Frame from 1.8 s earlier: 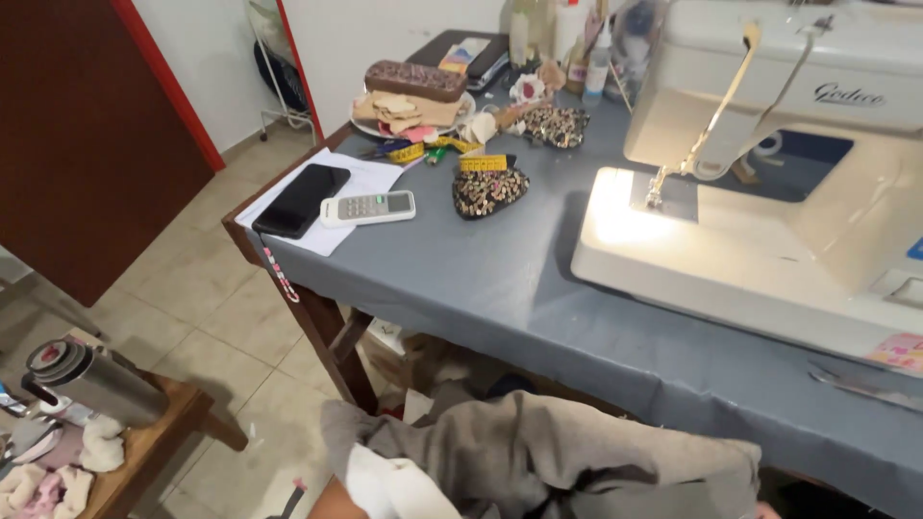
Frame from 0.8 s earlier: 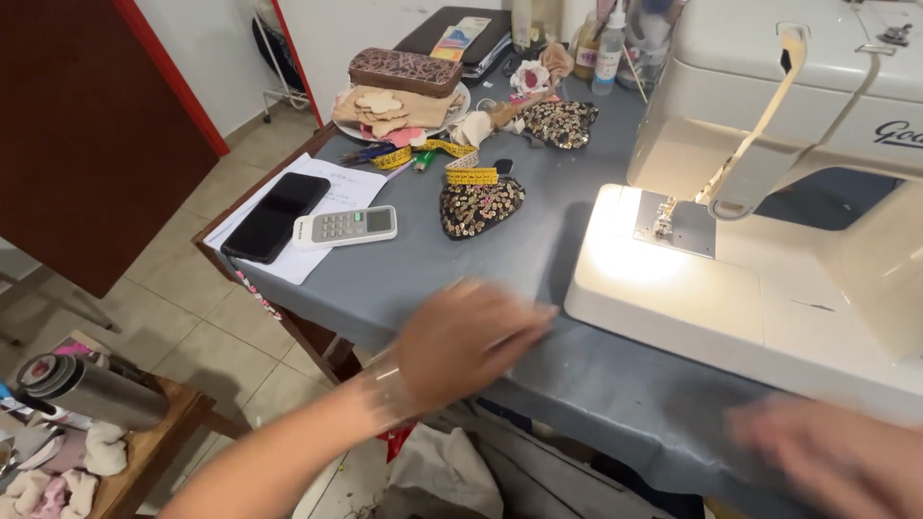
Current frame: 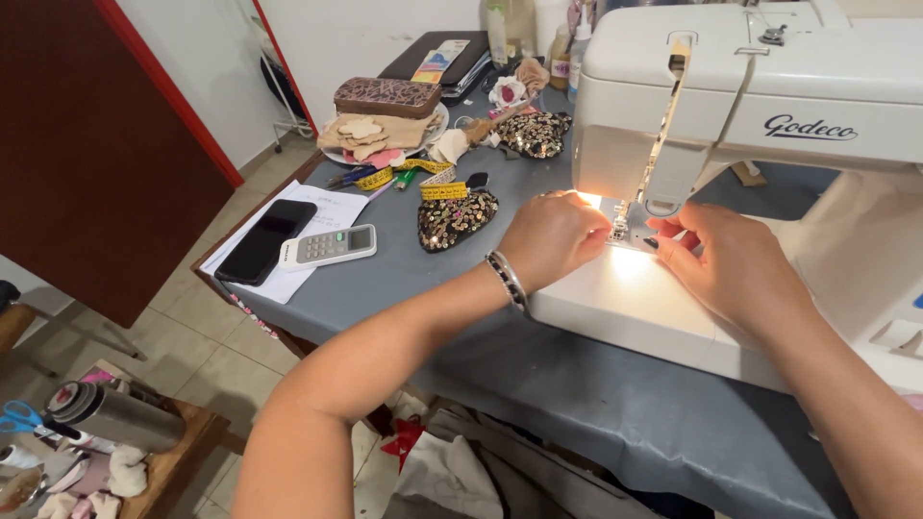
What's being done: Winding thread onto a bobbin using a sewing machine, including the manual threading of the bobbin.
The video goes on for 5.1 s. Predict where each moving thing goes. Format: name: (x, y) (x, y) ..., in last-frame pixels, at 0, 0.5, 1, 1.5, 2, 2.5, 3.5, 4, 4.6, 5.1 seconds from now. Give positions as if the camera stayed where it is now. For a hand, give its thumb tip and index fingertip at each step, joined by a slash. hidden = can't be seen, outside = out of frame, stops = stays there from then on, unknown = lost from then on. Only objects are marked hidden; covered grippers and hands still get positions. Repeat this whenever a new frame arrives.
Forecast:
thin white sewing thread: (614, 231) (615, 243) (608, 283) (613, 222) (616, 215) (623, 229) (610, 273) (572, 453) (636, 347) (585, 201)
left hand: (596, 232)/(580, 247) (599, 244)/(605, 260) (593, 281)/(594, 292) (596, 226)/(590, 239) (600, 220)/(612, 226) (603, 219)/(621, 224) (602, 265)/(617, 265) (549, 459)/(561, 456) (593, 349)/(601, 354) (509, 182)/(517, 183)
right hand: (669, 243)/(691, 265) (632, 251)/(615, 234) (631, 278)/(625, 281) (664, 260)/(653, 247) (618, 208)/(636, 197) (645, 243)/(639, 244) (623, 285)/(629, 296) (584, 479)/(572, 496) (672, 352)/(667, 350) (660, 225)/(688, 248)

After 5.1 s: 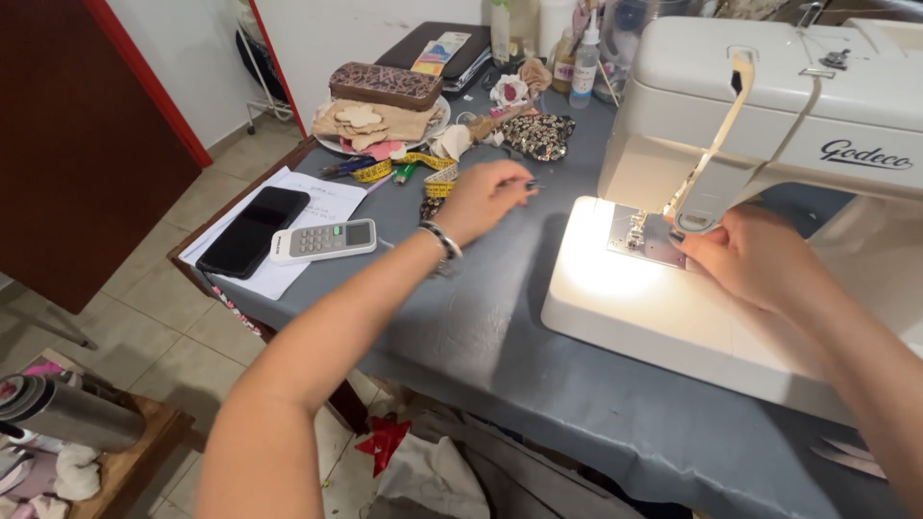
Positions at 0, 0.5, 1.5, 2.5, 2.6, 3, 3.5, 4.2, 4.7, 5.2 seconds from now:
metal scissors: (851, 458) (851, 458) (851, 458) (851, 458) (851, 458) (851, 458) (851, 458) (851, 458) (851, 458) (903, 500)
thin white sewing thread: (606, 211) (643, 227) (649, 242) (642, 233) (643, 233) (642, 232) (643, 231) (640, 233) (626, 353) (692, 425)
left hand: (527, 186)/(533, 187) (628, 234)/(625, 230) (640, 238)/(628, 259) (628, 236)/(611, 248) (631, 234)/(610, 248) (629, 233)/(609, 251) (631, 233)/(610, 250) (626, 243)/(620, 244) (685, 421)/(694, 410) (684, 443)/(701, 432)
right hand: (684, 240)/(709, 265) (669, 241)/(692, 272) (657, 246)/(655, 248) (705, 203)/(707, 211) (710, 199)/(692, 212) (705, 203)/(686, 225) (702, 201)/(684, 227) (707, 197)/(690, 207) outside outside

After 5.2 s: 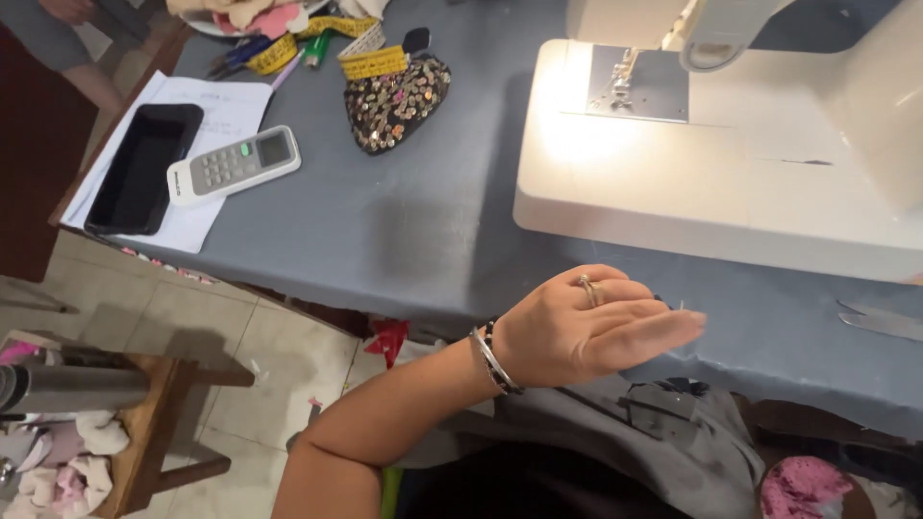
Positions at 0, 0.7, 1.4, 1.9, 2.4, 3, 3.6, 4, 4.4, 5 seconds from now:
metal scissors: (887, 321) (706, 431) (704, 419) hidden hidden hidden hidden hidden hidden hidden
thin white sewing thread: (682, 307) (694, 377) (683, 367) (672, 364) (660, 330) (647, 281) (613, 70) (617, 92) (633, 90) (627, 83)
left hand: (672, 323)/(693, 320) (660, 344)/(686, 367) (647, 331)/(677, 359) (640, 326)/(657, 346) (638, 305)/(648, 318) (637, 289)/(649, 294) (524, 61)/(537, 43) (598, 102)/(590, 108) (612, 95)/(588, 125) (606, 93)/(587, 116)
right hand: (912, 362)/(903, 348) (711, 467)/(711, 503) outside/(714, 501) (877, 454)/(867, 477) (779, 347)/(720, 314) (662, 289)/(651, 287) (711, 104)/(709, 130) (717, 52)/(676, 45) (673, 67)/(667, 101) (654, 69)/(659, 100)

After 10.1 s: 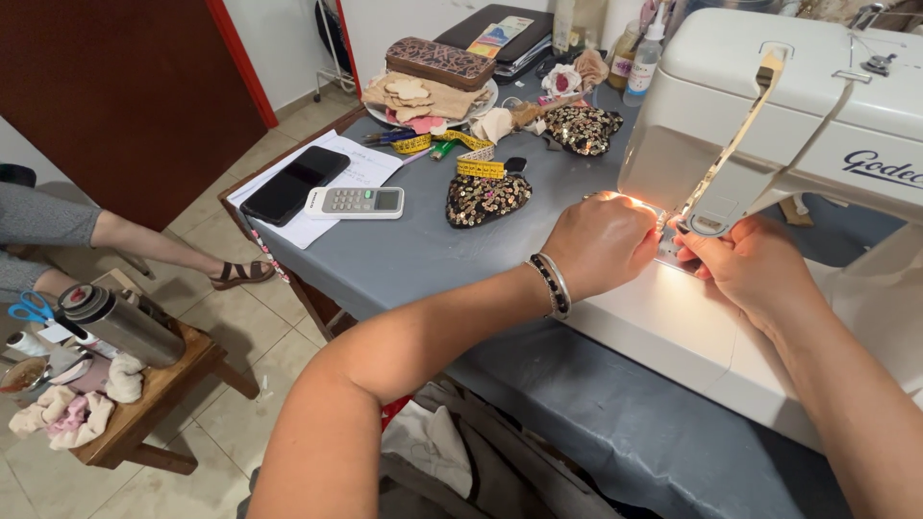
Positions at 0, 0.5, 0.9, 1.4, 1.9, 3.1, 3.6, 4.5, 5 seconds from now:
thin white sewing thread: (665, 226) (665, 227) (664, 227) (655, 231) (662, 224) (659, 241) (657, 234) (630, 242) (654, 240)
left hand: (644, 231)/(622, 247) (642, 230)/(624, 247) (650, 231)/(625, 245) (634, 241)/(630, 244) (611, 249)/(628, 234) (619, 241)/(611, 259) (621, 233)/(608, 246) (612, 239)/(608, 251) (610, 241)/(610, 251)
right hand: (680, 230)/(682, 260) (678, 231)/(679, 255) (681, 246)/(687, 265) (658, 238)/(668, 245) (740, 218)/(745, 214) (689, 261)/(681, 257) (782, 226)/(796, 225) (695, 261)/(723, 267) (704, 261)/(713, 246)

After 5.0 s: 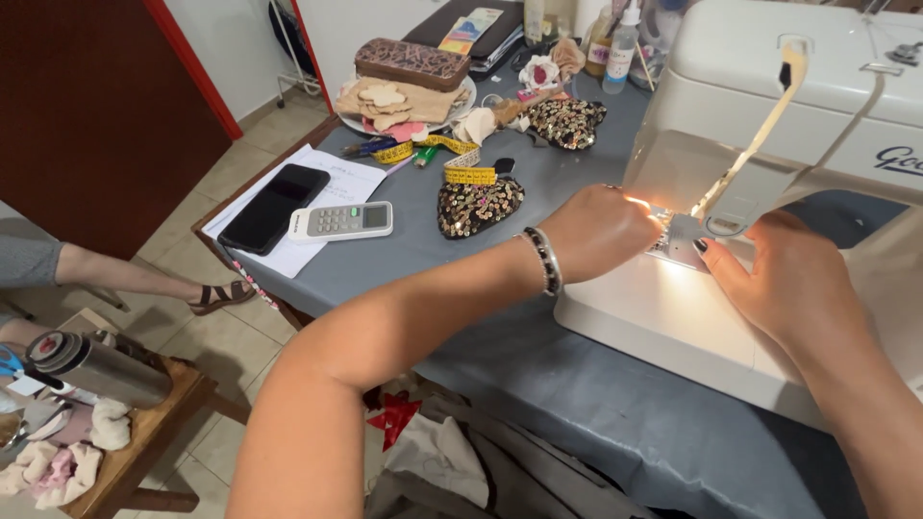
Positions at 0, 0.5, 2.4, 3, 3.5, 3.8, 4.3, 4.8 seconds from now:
thin white sewing thread: (662, 231) (656, 239) (660, 229) (659, 244) (627, 245) hidden hidden hidden
left hand: (617, 234)/(618, 246) (629, 242)/(612, 251) (646, 233)/(621, 244) (642, 250)/(651, 244) (618, 254)/(585, 264) (587, 246)/(568, 218) (613, 269)/(603, 275) (599, 273)/(591, 267)
right hand: (716, 248)/(721, 232) (703, 256)/(699, 232) unknown

